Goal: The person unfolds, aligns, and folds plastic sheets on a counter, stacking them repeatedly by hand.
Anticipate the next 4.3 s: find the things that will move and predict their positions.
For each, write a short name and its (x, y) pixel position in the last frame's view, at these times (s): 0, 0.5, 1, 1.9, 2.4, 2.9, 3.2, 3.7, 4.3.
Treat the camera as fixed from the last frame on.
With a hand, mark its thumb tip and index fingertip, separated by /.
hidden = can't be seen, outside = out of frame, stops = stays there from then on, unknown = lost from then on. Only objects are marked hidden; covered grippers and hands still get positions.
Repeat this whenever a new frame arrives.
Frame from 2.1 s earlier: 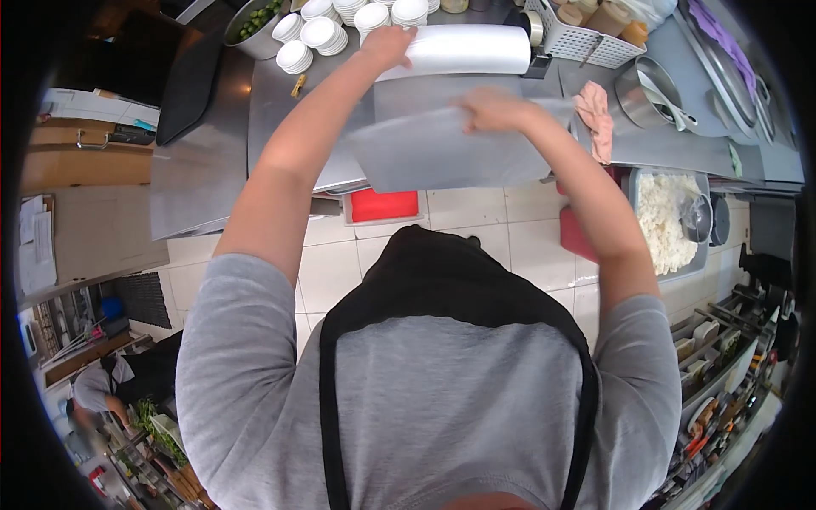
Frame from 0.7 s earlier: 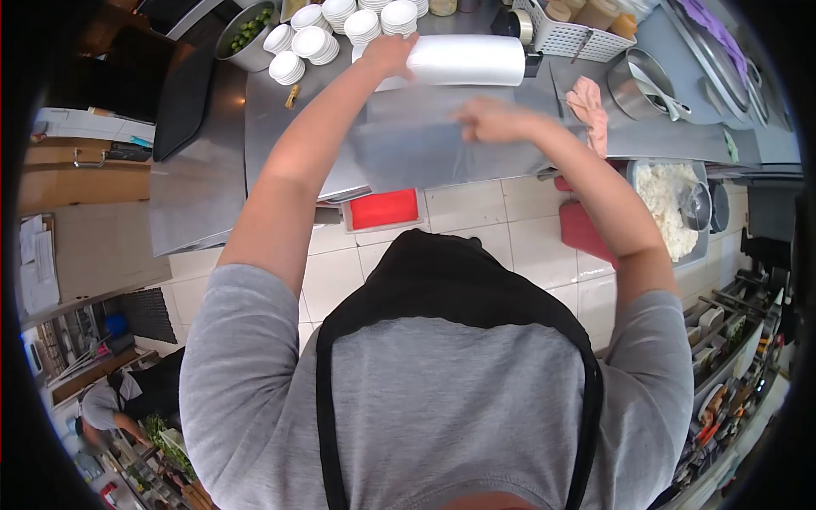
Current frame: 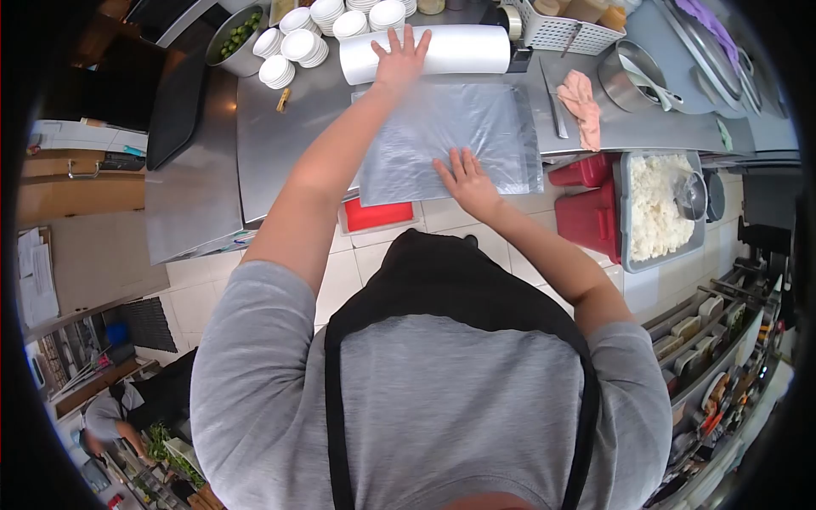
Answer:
folded stack of translucent plastic sheets: (449, 142) (446, 216) (446, 150) (454, 225) (433, 146) (443, 151) (463, 215) (444, 149) (451, 162)
left hand: (411, 65)/(426, 27) (404, 69)/(402, 22) (402, 72)/(418, 30) (402, 63)/(393, 16) (402, 68)/(397, 32) (412, 59)/(427, 23) (406, 66)/(401, 25) (399, 66)/(405, 27) (448, 69)/(456, 28)
right hand: (455, 181)/(439, 156) (495, 221)/(470, 206) (450, 139)/(450, 105) (500, 243)/(472, 231) (429, 110)/(420, 90) (449, 189)/(432, 166) (501, 241)/(471, 228) (451, 114)/(439, 90) (462, 207)/(449, 187)

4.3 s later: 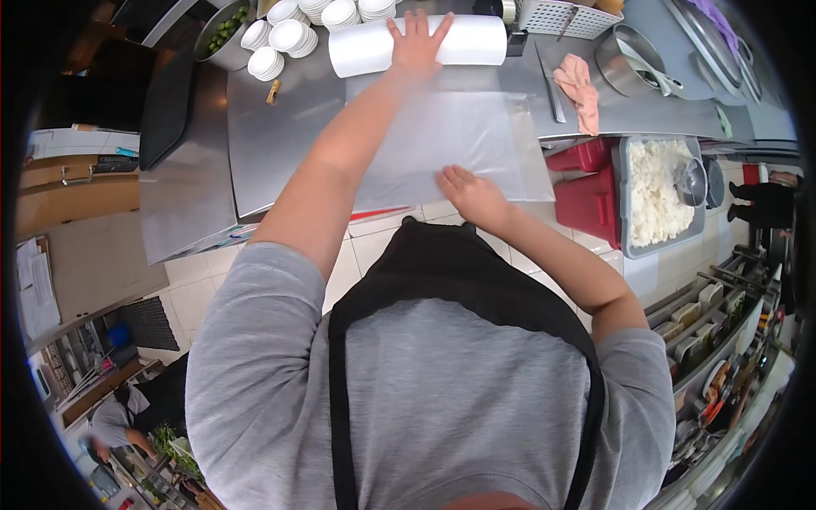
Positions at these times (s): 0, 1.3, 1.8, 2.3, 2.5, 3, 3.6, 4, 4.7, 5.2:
white roll of plastic bags: (418, 43) (400, 37) (409, 34) (410, 41) (410, 39) (415, 37) (421, 40) (416, 38) (401, 26) (403, 35)
folded stack of translucent plastic sheets: (446, 148) (435, 137) (444, 191) (428, 144) (431, 143) (441, 183) (434, 124) (434, 128) (460, 190) (433, 121)
left hand: (440, 53)/(448, 12) (399, 43)/(420, 13) (393, 49)/(393, 7) (391, 54)/(395, 13) (394, 51)/(408, 16) (402, 53)/(398, 9) (403, 53)/(395, 24) (422, 53)/(428, 13) (384, 48)/(379, 6) (384, 56)/(385, 13)
right hand: (459, 194)/(444, 174) (447, 178)/(424, 156) (482, 202)/(456, 191) (419, 119)/(410, 95) (438, 178)/(412, 151) (479, 226)/(464, 211) (441, 78)/(427, 59) (433, 160)/(415, 135) (500, 197)/(469, 195) (435, 103)/(425, 75)

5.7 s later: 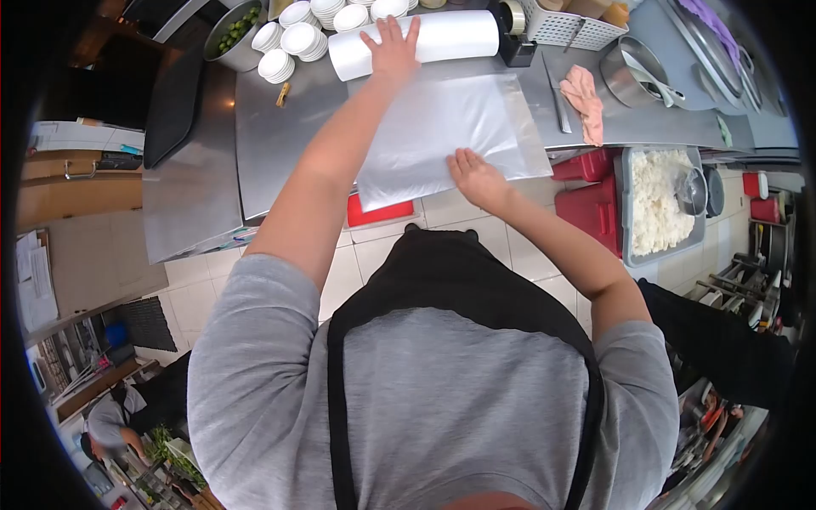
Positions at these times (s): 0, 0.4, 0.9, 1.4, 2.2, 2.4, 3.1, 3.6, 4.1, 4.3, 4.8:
folded stack of translucent plastic sheets: (449, 135) (449, 215) (441, 134) (441, 140) (447, 143) (447, 152) (450, 203) (439, 137) (444, 140) (451, 160) (446, 138)
left hand: (415, 54)/(419, 14) (407, 61)/(392, 11) (403, 66)/(391, 24) (424, 58)/(438, 21) (399, 65)/(385, 22) (402, 67)/(387, 20) (413, 61)/(401, 10) (401, 72)/(391, 23) (414, 65)/(417, 19) (415, 61)/(415, 13) (399, 64)/(395, 18)
right hand: (466, 173)/(452, 150) (490, 247)/(476, 238) (445, 93)/(438, 73) (445, 178)/(432, 156) (460, 113)/(453, 91) (454, 138)/(446, 98) (481, 241)/(460, 223) (444, 101)/(432, 79) (444, 183)/(430, 160) (465, 199)/(446, 180) (458, 116)/(447, 94)

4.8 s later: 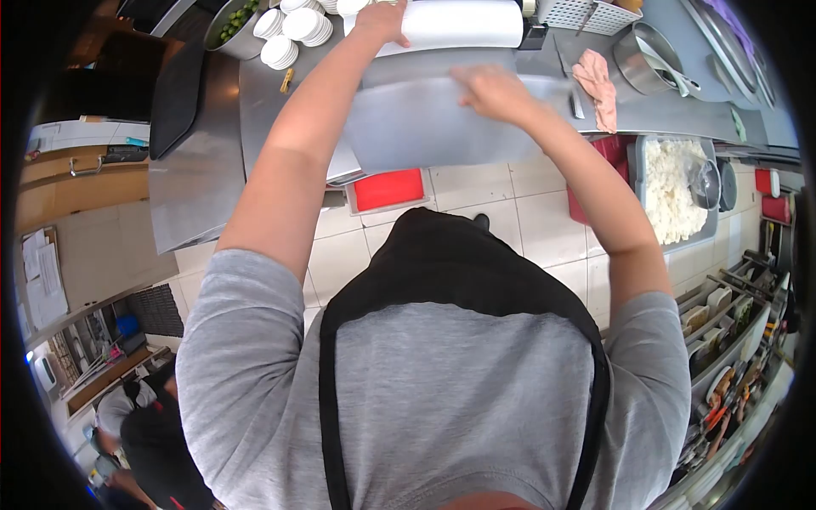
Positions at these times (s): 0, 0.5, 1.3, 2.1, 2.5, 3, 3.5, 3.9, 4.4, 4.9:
folded stack of translucent plastic sheets: (454, 122) (456, 124) (456, 130) (461, 142) (479, 171) (457, 121) (462, 159) (457, 131) (451, 122) (462, 187)
left hand: (405, 46)/(399, 0) (416, 38)/(424, 5) (425, 41)/outside (450, 40)/outside (431, 37)/outside (425, 42)/(424, 8) (440, 40)/outside (414, 43)/outside (417, 38)/(421, 9) (428, 36)/outside
right hand: (466, 100)/(454, 77) (461, 163)/(445, 141) (478, 118)/(461, 102) (472, 183)/(459, 159) (504, 171)/(489, 158) (457, 136)/(449, 97) (485, 202)/(474, 182) (479, 119)/(469, 107) (463, 155)/(438, 127) (496, 224)/(477, 207)

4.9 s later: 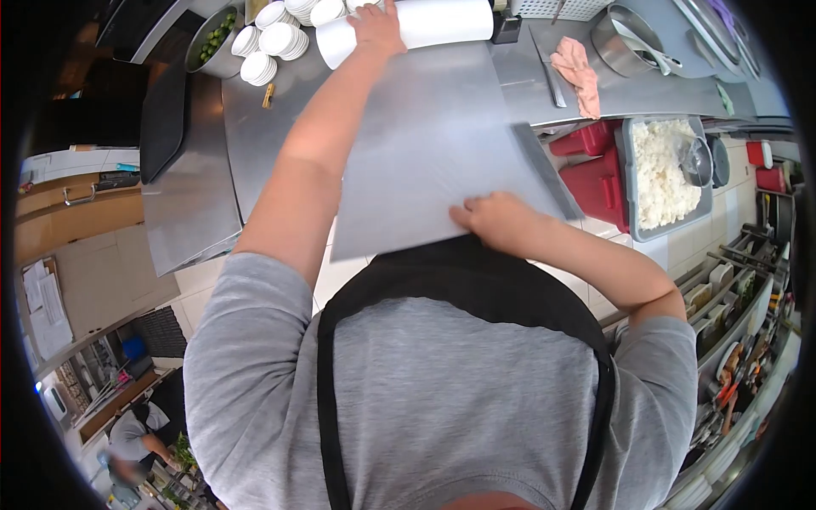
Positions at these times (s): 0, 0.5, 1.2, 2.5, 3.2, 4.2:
folded stack of translucent plastic sheets: (446, 187) (437, 125) (448, 151) (430, 134) (428, 118) (441, 194)
left hand: (402, 40)/outside (391, 54)/(370, 7) (421, 36)/outside (408, 36)/outside (383, 51)/(359, 9) (389, 47)/(373, 5)
right hand: (483, 221)/(463, 205) (449, 89)/(438, 64) (473, 186)/(455, 161) (448, 169)/(435, 150) (442, 79)/(432, 54) (475, 196)/(451, 191)

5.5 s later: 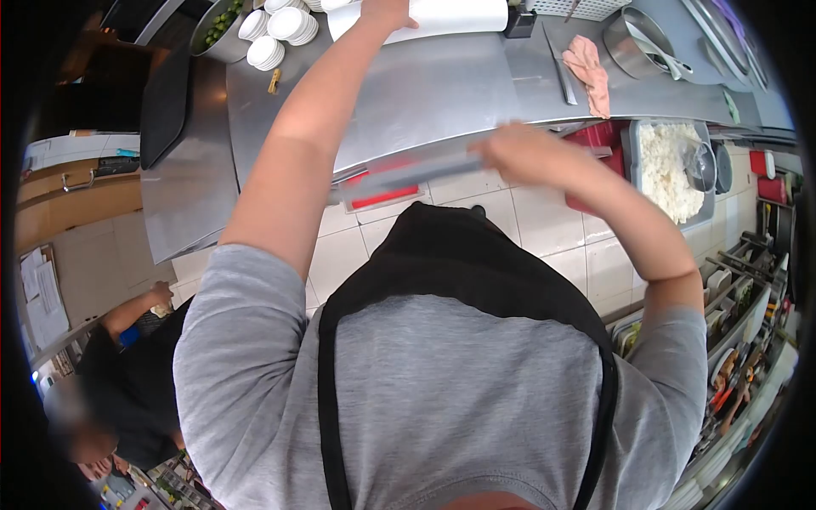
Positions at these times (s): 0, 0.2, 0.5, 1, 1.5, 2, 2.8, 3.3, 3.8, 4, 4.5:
folded stack of translucent plastic sheets: (462, 166) (446, 111) (446, 116) (455, 154) (447, 111) (448, 115) (441, 109) (446, 113) (457, 189) (448, 108) (443, 113)
left hand: (415, 30)/outside (414, 32)/(398, 1) (412, 28)/(409, 5) (416, 28)/outside (408, 35)/(396, 3) (415, 25)/outside (405, 39)/outside (406, 23)/outside (407, 31)/outside (397, 32)/(382, 1) (405, 28)/(409, 3)
right hand: (498, 158)/(475, 149) (461, 72)/(449, 52) (447, 136)/(435, 100) (493, 193)/(475, 177) (462, 70)/(445, 53) (459, 150)/(441, 128) (452, 76)/(435, 48) (463, 150)/(444, 127) (512, 203)/(490, 197) (483, 106)/(463, 93) (446, 145)/(433, 119)

